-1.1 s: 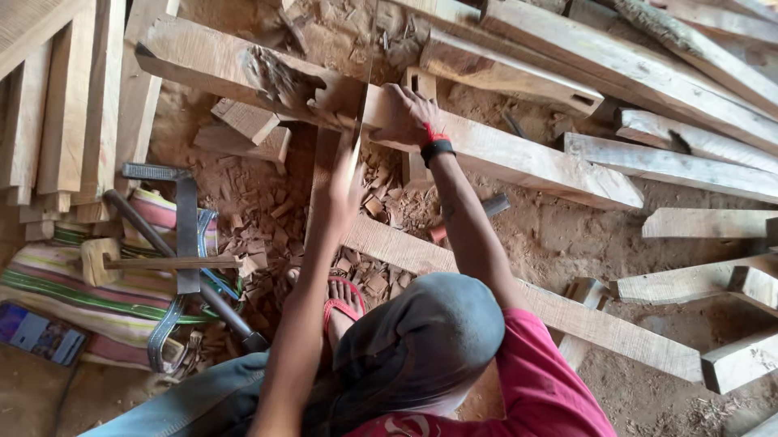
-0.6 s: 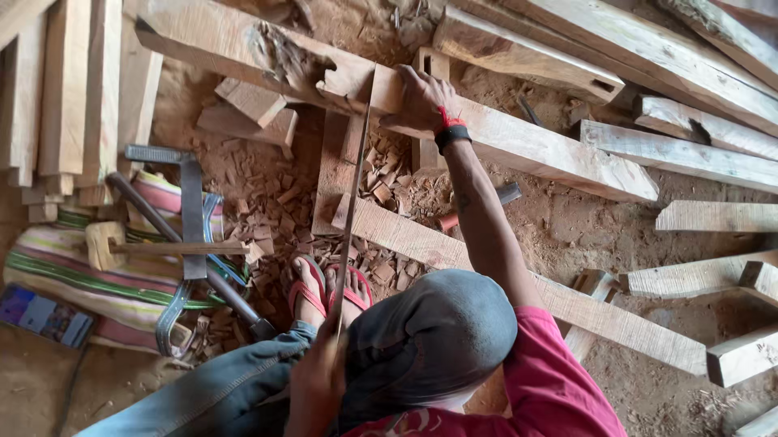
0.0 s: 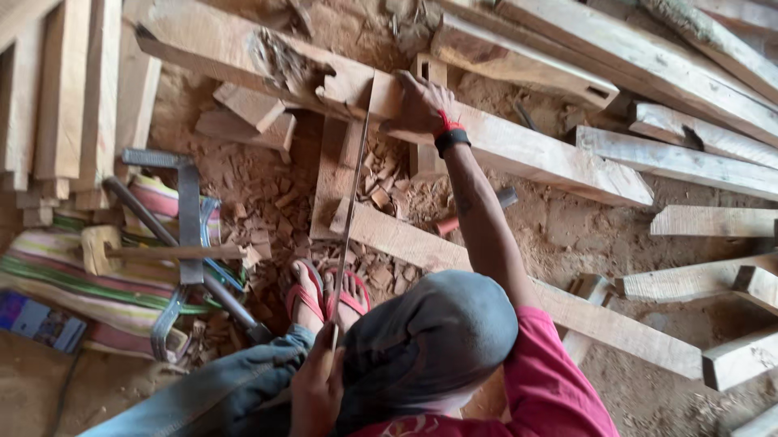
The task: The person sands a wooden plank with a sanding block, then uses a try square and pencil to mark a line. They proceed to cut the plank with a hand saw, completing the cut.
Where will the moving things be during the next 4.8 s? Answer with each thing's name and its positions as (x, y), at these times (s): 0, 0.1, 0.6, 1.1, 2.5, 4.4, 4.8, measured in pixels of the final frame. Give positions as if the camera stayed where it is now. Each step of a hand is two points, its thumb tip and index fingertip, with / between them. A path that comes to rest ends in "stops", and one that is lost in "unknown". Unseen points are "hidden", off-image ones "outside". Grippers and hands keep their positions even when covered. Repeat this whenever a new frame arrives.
hand saw: (349, 225) (348, 213) (351, 178) (345, 213) (383, 66) (376, 87) (336, 222)
left hand: (339, 350)/(331, 324) (338, 335)/(333, 310) (342, 296)/(333, 271) (332, 325)/(324, 301) (373, 127)/(369, 101) (365, 150)/(363, 126) (317, 344)/(310, 321)
right hand: (381, 129)/(394, 73) (380, 128)/(394, 69) (379, 127)/(393, 65) (396, 141)/(405, 68) (371, 126)/(402, 59) (369, 134)/(402, 65) (369, 138)/(399, 67)

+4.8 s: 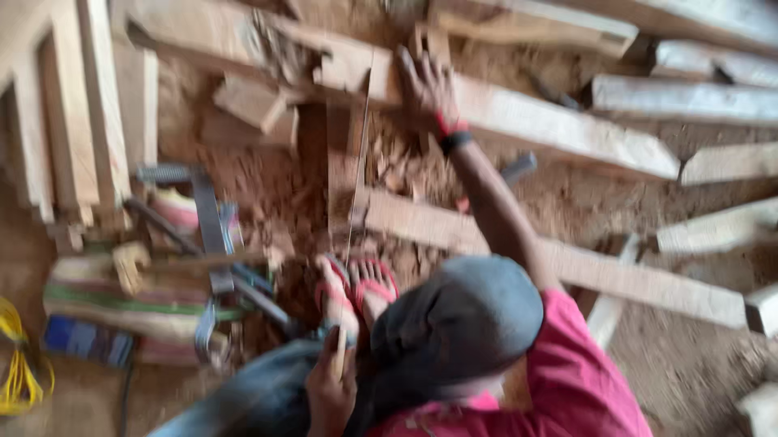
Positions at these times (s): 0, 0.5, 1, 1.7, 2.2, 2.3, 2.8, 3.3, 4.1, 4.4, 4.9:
hand saw: (354, 212) (373, 77) (377, 59) (354, 206) (359, 222) (361, 218) (373, 189) (384, 59) (375, 163) (381, 90) (372, 204)
wooden beam with knot hole: (395, 85) (398, 85) (395, 82) (397, 81) (392, 107) (390, 103) (391, 93) (394, 89) stops
left hand: (352, 334)/(342, 313) (369, 169)/(359, 146) (363, 152)/(358, 137) (351, 321)/(339, 300) (347, 353)/(337, 332) (351, 354)/(341, 333) (378, 339)/(364, 309) (388, 142)/(374, 109) (381, 278)/(378, 257) (374, 183)/(373, 162) (378, 337)/(368, 312)
right hand: (375, 122)/(398, 42) (377, 114)/(400, 35) (375, 117)/(401, 38) (383, 115)/(398, 42) (390, 138)/(400, 70) (387, 136)/(402, 68) (393, 114)/(395, 49) (390, 111)/(391, 46) (386, 98)/(390, 51) (387, 93)/(390, 41) (389, 88)/(391, 47)

